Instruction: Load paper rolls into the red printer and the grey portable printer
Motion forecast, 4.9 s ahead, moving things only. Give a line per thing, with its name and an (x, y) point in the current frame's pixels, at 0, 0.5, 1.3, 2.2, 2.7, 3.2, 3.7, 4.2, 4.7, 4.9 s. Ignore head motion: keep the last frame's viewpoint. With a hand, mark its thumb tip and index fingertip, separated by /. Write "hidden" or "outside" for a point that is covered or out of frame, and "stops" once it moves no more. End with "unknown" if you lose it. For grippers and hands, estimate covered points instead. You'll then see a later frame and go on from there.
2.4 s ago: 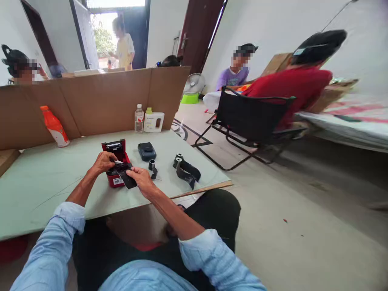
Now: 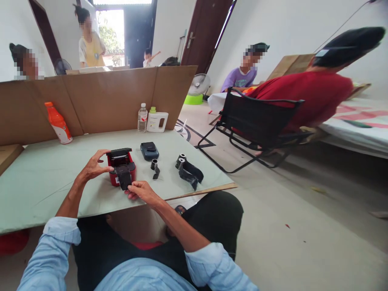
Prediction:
red printer with black lid: (122, 167) (121, 166) (120, 167) (114, 167) (86, 163) (89, 160) stops
small black paper roll: (155, 167) (155, 167) (155, 167) (155, 167) (155, 167) (155, 167) (156, 160) (155, 157) (154, 156) (159, 156)
left hand: (113, 168)/(112, 152) (115, 179)/(114, 162) (114, 179)/(114, 164) (111, 181)/(101, 161) (85, 176)/(74, 159) (89, 183)/(80, 168) (121, 182)/(124, 172) (142, 153)/(141, 138) unknown
right hand: (124, 186)/(128, 191) (132, 175)/(134, 169) (124, 174)/(126, 161) (119, 184)/(121, 161) unknown

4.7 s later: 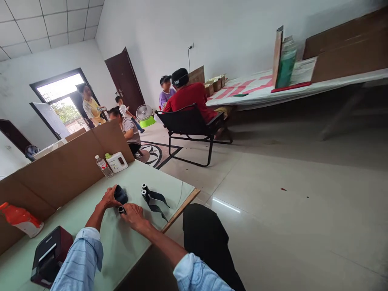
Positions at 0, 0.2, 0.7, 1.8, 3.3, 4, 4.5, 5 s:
grey portable printer: (119, 197) (119, 196) (108, 215) (107, 229) (108, 230) (107, 231) (107, 230) (110, 229)
small black paper roll: (122, 210) (126, 207) (131, 207) (142, 216) stops
right hand: (123, 214)/(123, 212) (127, 210)/(126, 209) (131, 212)/(132, 209) (109, 237)/(108, 221) (111, 240)/(110, 219) (111, 241)/(108, 226) (111, 241)/(108, 225) (111, 241)/(110, 221)

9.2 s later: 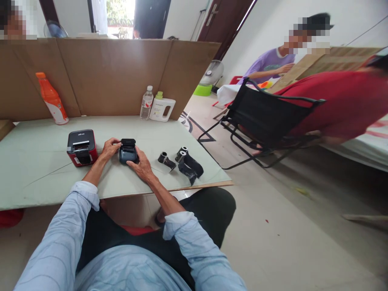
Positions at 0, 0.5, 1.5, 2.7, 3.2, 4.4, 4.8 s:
small black paper roll: (165, 159) (165, 159) (165, 159) (165, 159) (165, 159) (158, 137) (139, 148)
small white paper roll: hidden (127, 148) (128, 143) (141, 164) (160, 159) (154, 154) (162, 154)
left hand: (122, 145)/(121, 142) (124, 151)/(126, 142) (126, 140)/(130, 141) (137, 164)/(142, 165) (151, 157)/(160, 154) (152, 134)/(158, 132) (133, 147)/(137, 143)
right hand: (127, 162)/(134, 146) (127, 162)/(132, 147) (128, 160)/(134, 145) (147, 168)/(143, 168) (163, 169)/(157, 169) (150, 157)/(153, 155) (159, 155)/(163, 151)

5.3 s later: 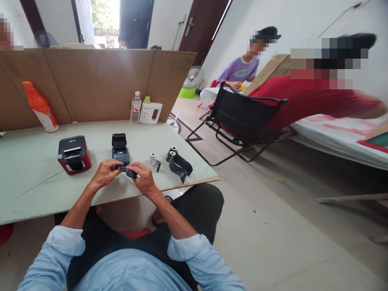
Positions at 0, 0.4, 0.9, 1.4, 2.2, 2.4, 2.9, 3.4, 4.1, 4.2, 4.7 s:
small black paper roll: (125, 170) (120, 150) (120, 151) (120, 151) (118, 152) (119, 153) hidden hidden hidden hidden hidden
left hand: (120, 170)/(124, 165) (117, 153)/(121, 149) (117, 153)/(121, 152) (116, 153)/(120, 153) (109, 150)/(111, 139) (112, 149)/(113, 136) (117, 166)/(116, 149) stops
right hand: (129, 171)/(123, 169) (126, 152)/(121, 152) (126, 151)/(121, 151) (125, 152)/(120, 151) (123, 160)/(118, 158) (123, 164)/(118, 159) (118, 166)/(121, 152) (118, 167)/(124, 149) (117, 166)/(122, 148) (117, 166)/(122, 149) (117, 165)/(126, 147)

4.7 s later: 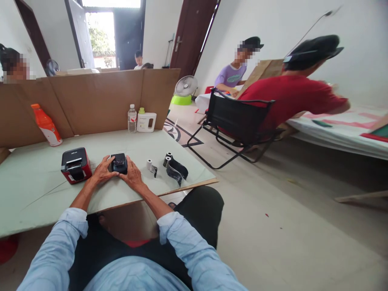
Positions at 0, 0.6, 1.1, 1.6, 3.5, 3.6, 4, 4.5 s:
grey portable printer: (119, 163) (119, 162) (125, 150) (142, 149) (138, 152) stops
left hand: (118, 174)/(115, 158) (118, 174)/(119, 152) (124, 161)/(122, 142) (140, 159)/(138, 139) unknown
right hand: (118, 173)/(126, 155) (121, 174)/(125, 155) (130, 167)/(128, 161) (128, 169)/(124, 169) (208, 169)/(210, 172) (209, 170)/(210, 173) unknown

